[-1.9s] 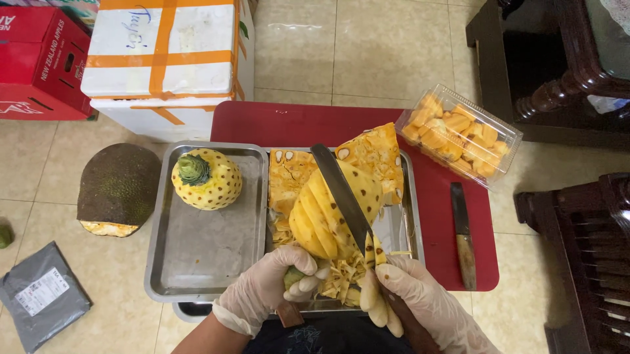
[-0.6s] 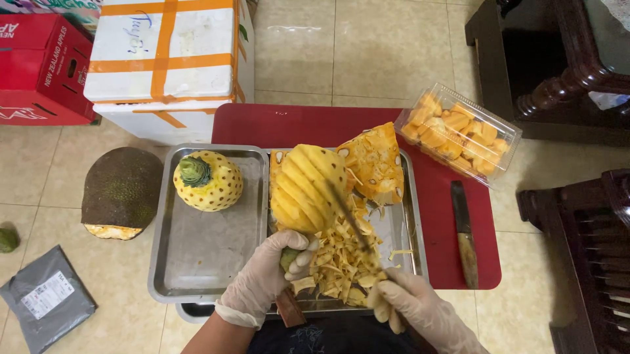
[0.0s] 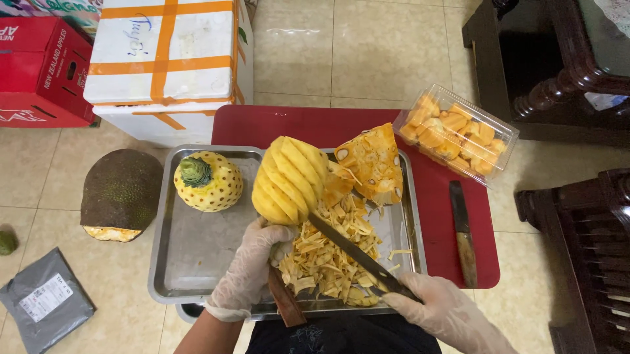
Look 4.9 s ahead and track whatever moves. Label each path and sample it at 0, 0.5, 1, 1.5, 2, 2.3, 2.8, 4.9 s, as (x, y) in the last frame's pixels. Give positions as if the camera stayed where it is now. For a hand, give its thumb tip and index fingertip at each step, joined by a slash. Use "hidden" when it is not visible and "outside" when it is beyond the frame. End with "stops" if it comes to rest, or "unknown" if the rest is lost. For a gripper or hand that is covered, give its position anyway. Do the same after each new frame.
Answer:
peeled pineapple with spiral grooves: (289, 182) (276, 182) (311, 190) (299, 203) (366, 244) (370, 239) (324, 202) (333, 218)
long dark knife with brown handle: (374, 268) (400, 242) (370, 245) (392, 224) (380, 178) (407, 192) (392, 277) (349, 253)
left hand: (290, 233)/(291, 231) (286, 233)/(289, 233) (330, 249)/(338, 246) (311, 260)/(321, 254) (342, 307)/(354, 306) (362, 300)/(357, 256) (320, 236)/(311, 212) (331, 255)/(324, 235)
right hand: (381, 293)/(376, 288) (397, 254)/(391, 267) (360, 273)/(356, 270) (378, 244)/(361, 249) (370, 211)/(351, 229) (386, 219)/(373, 234) (387, 278)/(377, 285) (345, 288)/(350, 297)

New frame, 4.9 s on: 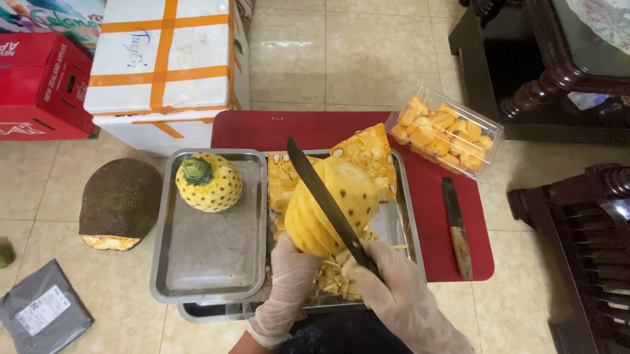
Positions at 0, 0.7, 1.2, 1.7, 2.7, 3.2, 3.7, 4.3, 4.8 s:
peeled pineapple with spiral grooves: (330, 207) (319, 205) (318, 205) (323, 212) (322, 205) (310, 207) (310, 209) (334, 208) (330, 209)
long dark knife with brown handle: (346, 231) (363, 233) (361, 232) (363, 228) (361, 238) (351, 241) (347, 234) (358, 228) (386, 218)
left hand: (329, 242)/(322, 223) (330, 243)/(318, 223) (330, 243)/(317, 223) (326, 246)/(320, 229) (324, 261)/(320, 247) (327, 250)/(302, 242) (320, 254)/(296, 230) (335, 253)/(319, 224) (337, 258)/(322, 233)
right hand: (344, 262)/(348, 273) (381, 251)/(354, 292) (376, 248)/(352, 295) (376, 243)/(350, 284) (375, 276)/(375, 273) (362, 279)/(349, 253) (358, 274)/(354, 269) (375, 275)/(357, 272) (407, 249)/(374, 291)

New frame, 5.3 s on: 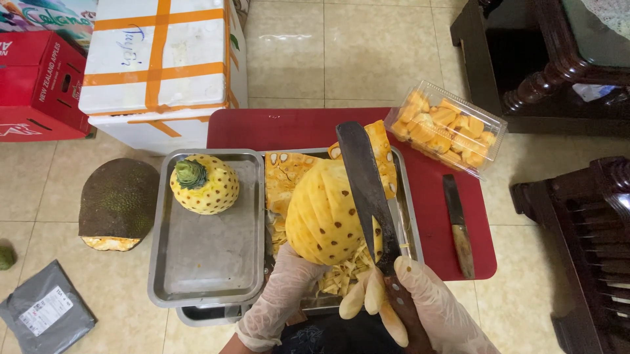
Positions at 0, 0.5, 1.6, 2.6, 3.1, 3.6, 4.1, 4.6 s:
long dark knife with brown handle: (381, 228) (380, 227) (353, 247) (350, 235) (374, 231) (369, 233) (365, 234) (373, 216)
left hand: (338, 262)/(321, 230) (308, 239)/(315, 234) (312, 270)/(315, 255) (330, 257)/(319, 239) (326, 269)/(321, 264) (327, 269)/(319, 261) (323, 274)/(314, 268) (326, 267)/(324, 243)
right hand: (403, 259)/(370, 305) (403, 259)/(369, 302) (371, 284)/(380, 284) (359, 268)/(352, 263) (392, 265)/(370, 303) (391, 263)/(370, 307) (384, 259)/(364, 303) (384, 236)/(364, 279)

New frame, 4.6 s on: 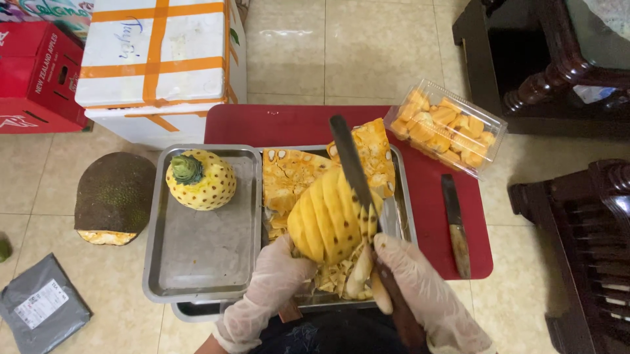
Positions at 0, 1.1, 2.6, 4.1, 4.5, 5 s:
peeled pineapple with spiral grooves: (332, 215) (323, 198) (328, 207) (319, 191) stops
long dark knife with brown handle: (369, 218) (348, 246) (360, 233) (342, 250) (342, 248) (333, 227)
left hand: (321, 268)/(320, 244) (322, 252)/(316, 242) (321, 262)/(315, 250) (318, 245)/(311, 245) (322, 242)/(314, 241) (322, 240)/(319, 226)
right hand: (380, 239)/(359, 282) (358, 282)/(364, 283) (375, 262)/(360, 306) (353, 283)/(359, 286) (352, 280)/(351, 276) (339, 261)/(338, 259)

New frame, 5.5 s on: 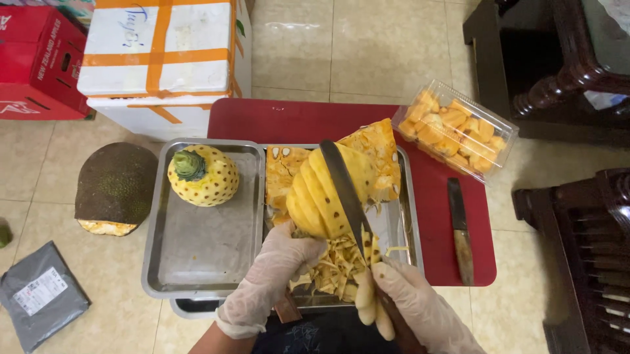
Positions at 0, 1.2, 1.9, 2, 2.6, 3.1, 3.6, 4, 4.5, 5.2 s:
peeled pineapple with spiral grooves: (329, 192) (344, 198) (304, 163) (307, 164) (329, 179) (322, 180) (333, 189) (332, 182) (337, 184) (351, 194)
long dark knife with brown handle: (362, 234) (363, 220) (382, 248) (384, 248) (358, 244) (346, 237) (342, 221) (361, 251) (353, 253) (351, 232)
left hand: (324, 245)/(318, 237) (337, 245)/(332, 222) (313, 216)/(305, 206) (318, 220)/(310, 216) (329, 232)/(324, 220) (327, 232)/(321, 219) (334, 242)/(329, 221) (333, 241)/(331, 245) (328, 248)/(327, 247) (343, 261)/(341, 260)
right hand: (373, 266)/(359, 299) (372, 244)/(356, 278) (399, 292)/(391, 316) (398, 287)/(388, 307) (372, 279)/(371, 274) (359, 273)/(351, 250) (355, 260)/(351, 241) (376, 294)/(369, 284) (369, 291)/(366, 281) (364, 271)/(355, 257)

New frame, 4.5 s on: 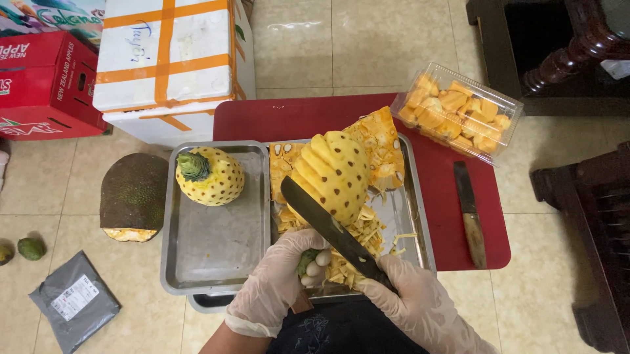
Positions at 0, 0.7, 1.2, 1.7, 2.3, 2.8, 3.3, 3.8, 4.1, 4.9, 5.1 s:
peeled pineapple with spiral grooves: (330, 181) (344, 190) (340, 192) (342, 197) (332, 191) (334, 187) (338, 191) (337, 196) (340, 199) (333, 194) (334, 195)
long dark knife with brown handle: (348, 247) (344, 227) (363, 232) (359, 232) (385, 214) (354, 250) (351, 237) (365, 242) (361, 243) (358, 253) (358, 253)
left hand: (324, 244)/(325, 243) (340, 255)/(338, 255) (335, 250)/(341, 256) (341, 260)/(338, 263) (341, 248)/(341, 252) (335, 246)/(332, 250) (341, 250)/(339, 257) (338, 253)/(339, 260) (339, 257)/(346, 264) (330, 260)/(337, 264) (330, 262)/(338, 263)
right hand: (364, 282)/(365, 274) (356, 263)/(350, 251) (390, 262)/(372, 306) (380, 264)/(366, 306) (396, 267)/(381, 290) (372, 289)/(376, 291) (364, 274)/(372, 292) (389, 280)/(379, 318) (383, 275)/(372, 318) (379, 293)/(375, 284) (378, 293)/(375, 281)

